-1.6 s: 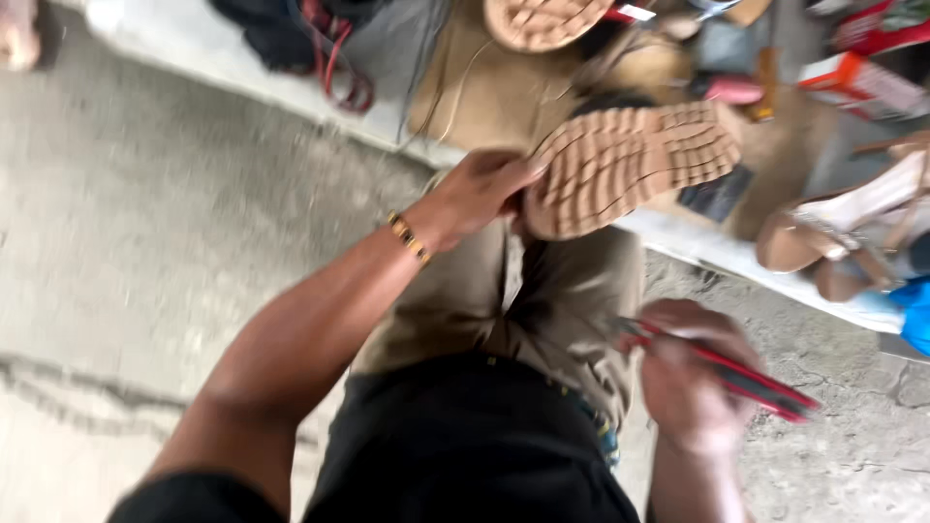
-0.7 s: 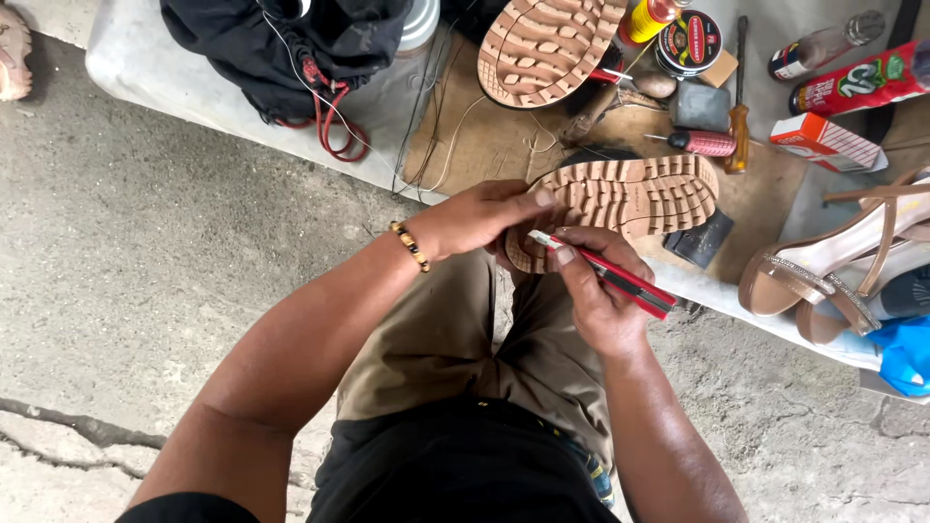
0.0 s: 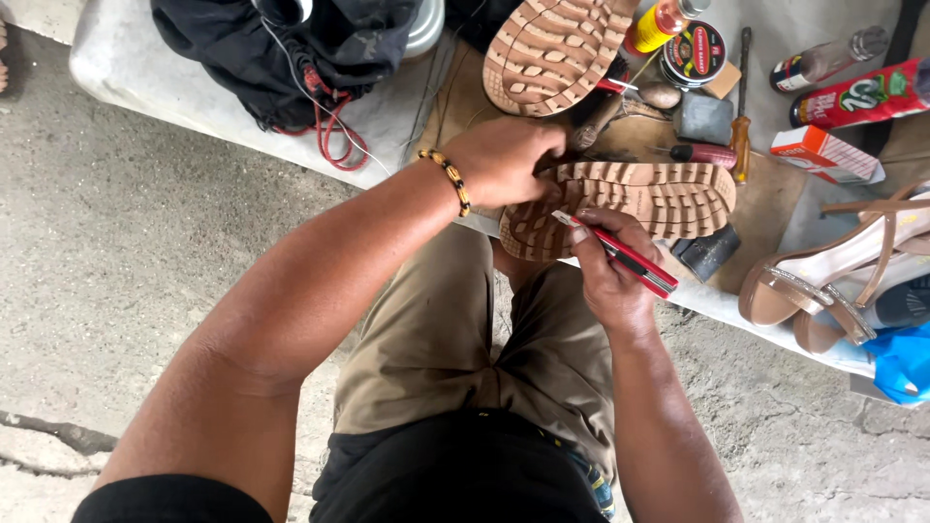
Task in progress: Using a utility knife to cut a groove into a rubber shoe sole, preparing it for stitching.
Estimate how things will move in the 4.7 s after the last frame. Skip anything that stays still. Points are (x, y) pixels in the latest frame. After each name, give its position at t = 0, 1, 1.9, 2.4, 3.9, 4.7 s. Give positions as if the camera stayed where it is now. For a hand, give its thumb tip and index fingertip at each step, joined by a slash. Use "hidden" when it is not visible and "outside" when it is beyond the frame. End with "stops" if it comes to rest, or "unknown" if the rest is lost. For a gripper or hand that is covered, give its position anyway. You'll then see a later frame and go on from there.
shoe with tan treaded rubber sole: (619, 203) (623, 217) (667, 200) (669, 179) stops
red utility knife: (620, 253) (662, 280) (693, 279) (673, 252) (598, 264) (604, 270)
left hand: (553, 191)/(555, 158) (544, 203)/(568, 170) (589, 180)/(611, 156) (568, 201)/(619, 145) (560, 184)/(619, 153) (561, 190)/(619, 154)
right hand: (582, 226)/(585, 218) (625, 245)/(622, 235) (641, 251)/(645, 239) (630, 221)/(636, 210) (568, 235)/(571, 226) (568, 244)/(570, 237)

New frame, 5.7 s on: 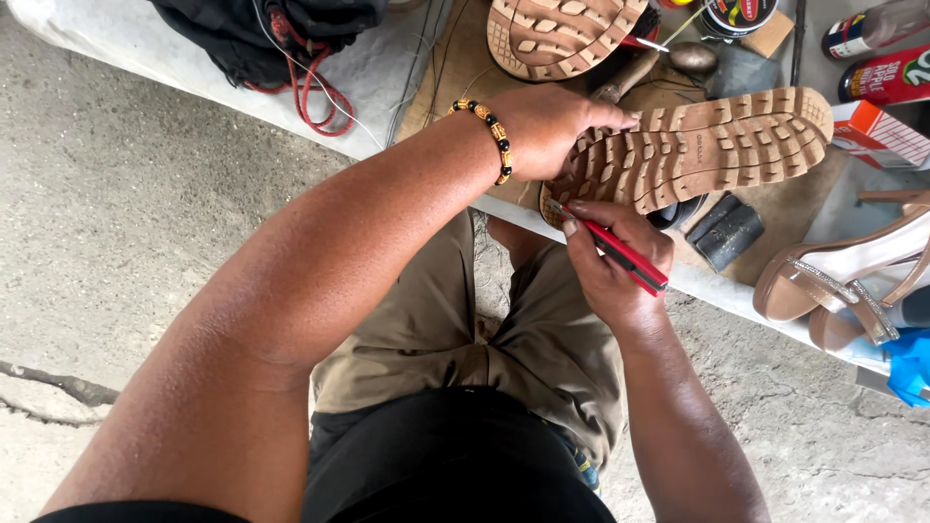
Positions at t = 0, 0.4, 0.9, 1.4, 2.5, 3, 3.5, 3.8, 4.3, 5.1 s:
shoe with tan treaded rubber sole: (686, 153) (684, 153) (687, 152) (683, 154) (684, 152) (686, 154) (699, 175) (699, 175) (676, 162) (674, 175)
red utility knife: (615, 248) (610, 250) (620, 256) (634, 258) (635, 257) (671, 249) (716, 282) (691, 294) (682, 320) (626, 374)
left hand: (558, 151)/(633, 123) (565, 158)/(635, 123) (565, 156)/(636, 123) (570, 162)/(635, 125) (556, 152)/(633, 123) (563, 169)/(630, 124) (622, 224)/(626, 201) (711, 262)/(686, 232) (598, 202)/(610, 119) (591, 219)/(597, 153)
right hand: (574, 219)/(580, 207) (571, 221)/(574, 210) (578, 234)/(573, 223) (584, 235)/(585, 223) (585, 239)/(583, 232) (616, 228)/(618, 214) (672, 249)/(671, 237) (650, 261)/(650, 250) (636, 288)/(639, 271) (587, 345)/(588, 331)

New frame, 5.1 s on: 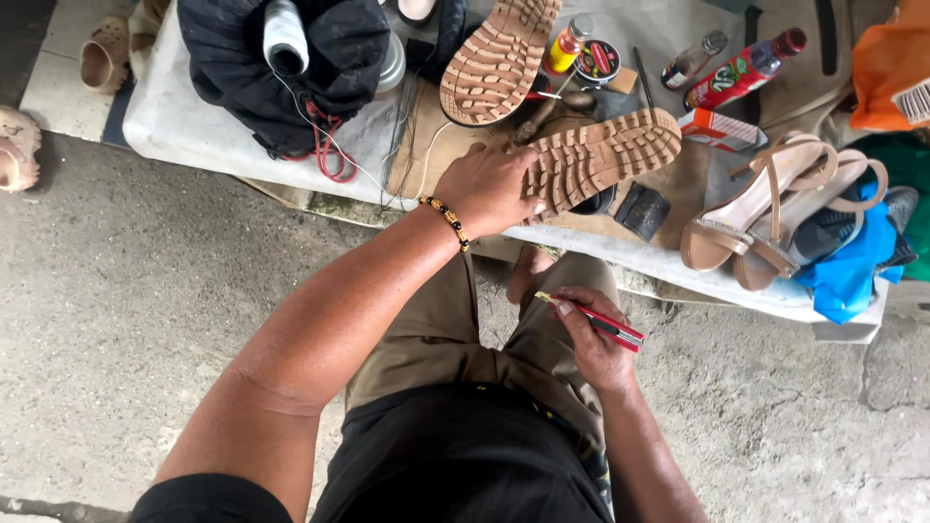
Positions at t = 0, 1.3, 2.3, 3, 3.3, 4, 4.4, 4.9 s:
red utility knife: (596, 320) (556, 193) (560, 205) (565, 210) (585, 191) (564, 201) (559, 201) (555, 209)
left hand: (537, 203)/(532, 162) (525, 170)/(518, 147) (522, 169)/(514, 149) (519, 170)/(514, 149) (522, 171)/(514, 151) (507, 169)/(505, 156) (500, 170)/(511, 145) (502, 170)/(510, 151)
right hand: (560, 303)/(560, 294) (522, 187)/(524, 179) (527, 198)/(526, 194) (532, 205)/(531, 201) (556, 182)/(555, 179) (531, 194)/(535, 188) (526, 193)/(526, 186) (521, 200)/(521, 195)

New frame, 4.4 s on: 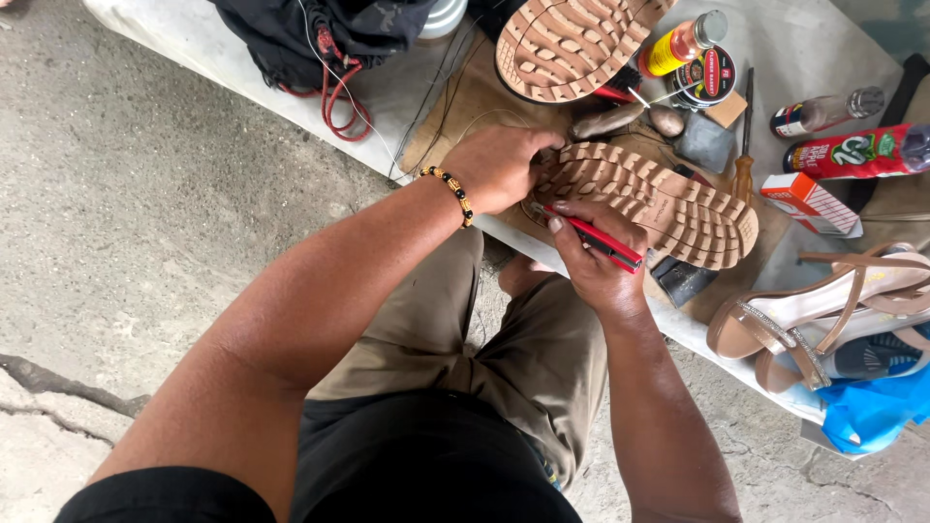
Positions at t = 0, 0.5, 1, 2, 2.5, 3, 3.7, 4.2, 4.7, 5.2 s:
red utility knife: (593, 237) (585, 248) (615, 251) (590, 226) (584, 227) (582, 236) (586, 244) (622, 227) stops
left hand: (537, 167)/(560, 140) (539, 169)/(556, 146) (543, 165)/(561, 143) (550, 167)/(554, 148) (545, 169)/(550, 156) (539, 166)/(548, 156) (539, 168)/(546, 157) (538, 168)/(544, 157) (525, 200)/(547, 163) (536, 191)/(548, 149)
right hand: (557, 214)/(561, 205) (549, 224)/(551, 218) (574, 232)/(578, 226) (558, 201)/(564, 190) (553, 201)/(556, 195) (551, 209)/(553, 202) (553, 220)/(555, 215) (599, 204)/(597, 197) (602, 196)/(601, 186) (598, 201)/(594, 193)

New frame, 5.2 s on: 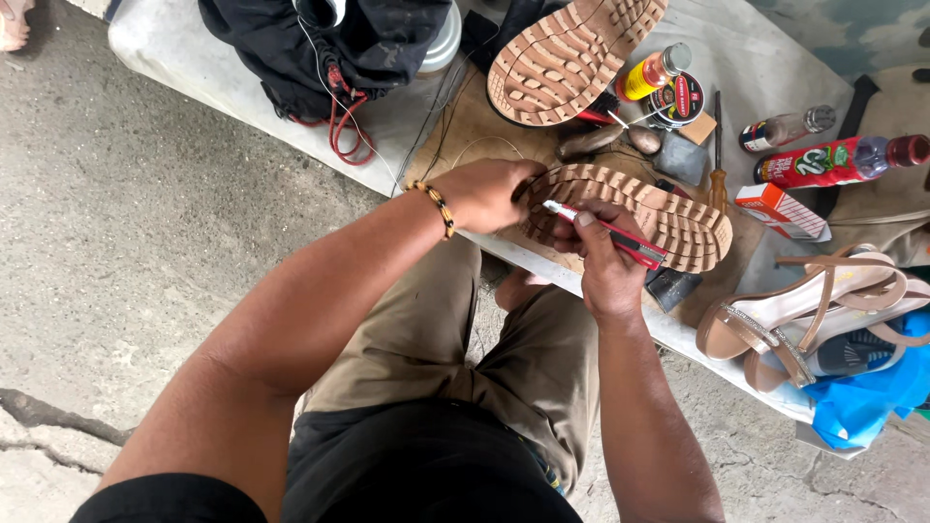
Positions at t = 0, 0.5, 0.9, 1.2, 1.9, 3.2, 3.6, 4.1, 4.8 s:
red utility knife: (609, 232) (586, 247) (585, 250) (580, 256) (599, 254) (574, 267) (568, 266) (569, 272) (573, 278)
left hand: (528, 208)/(537, 169) (532, 190)/(544, 167) (530, 188)/(544, 169) (531, 189)/(540, 173) (531, 188)/(540, 168) (550, 207)/(549, 184) stops
right hand: (586, 215)/(582, 208) (547, 232)/(551, 223) (547, 229)/(551, 224) (542, 236)/(544, 229) (555, 243)/(563, 237) (549, 240)/(555, 235) (544, 237)/(548, 232) (546, 246)/(552, 241) (543, 253)/(548, 248)

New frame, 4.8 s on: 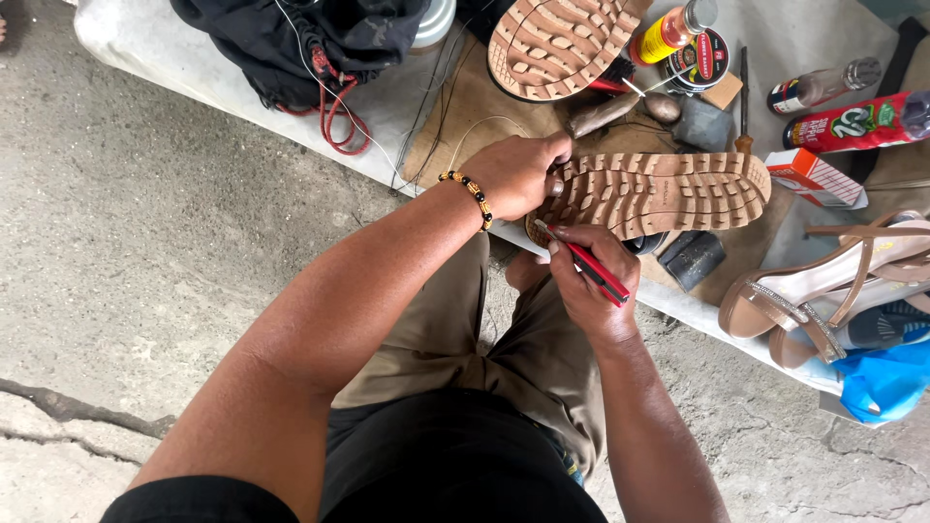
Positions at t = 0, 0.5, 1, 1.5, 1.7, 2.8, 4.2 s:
shoe with tan treaded rubber sole: (650, 195) (649, 196) (647, 196) (645, 196) (647, 198) (560, 159) (530, 128)
red utility knife: (589, 264) (592, 266) (627, 242) (662, 259) (681, 279) (691, 284) (651, 253)
left hand: (560, 186)/(560, 162) (558, 183)/(561, 162) (523, 221)/(564, 167) (531, 202)/(545, 170) (566, 192)/(563, 157) (562, 289)/(554, 232) (541, 231)/(580, 211)
right hand: (556, 240)/(560, 234) (559, 245)/(562, 241) (607, 218)/(602, 208) (640, 235)/(639, 223) (656, 255)/(662, 242) (657, 259)/(653, 243) (619, 229)/(624, 221)

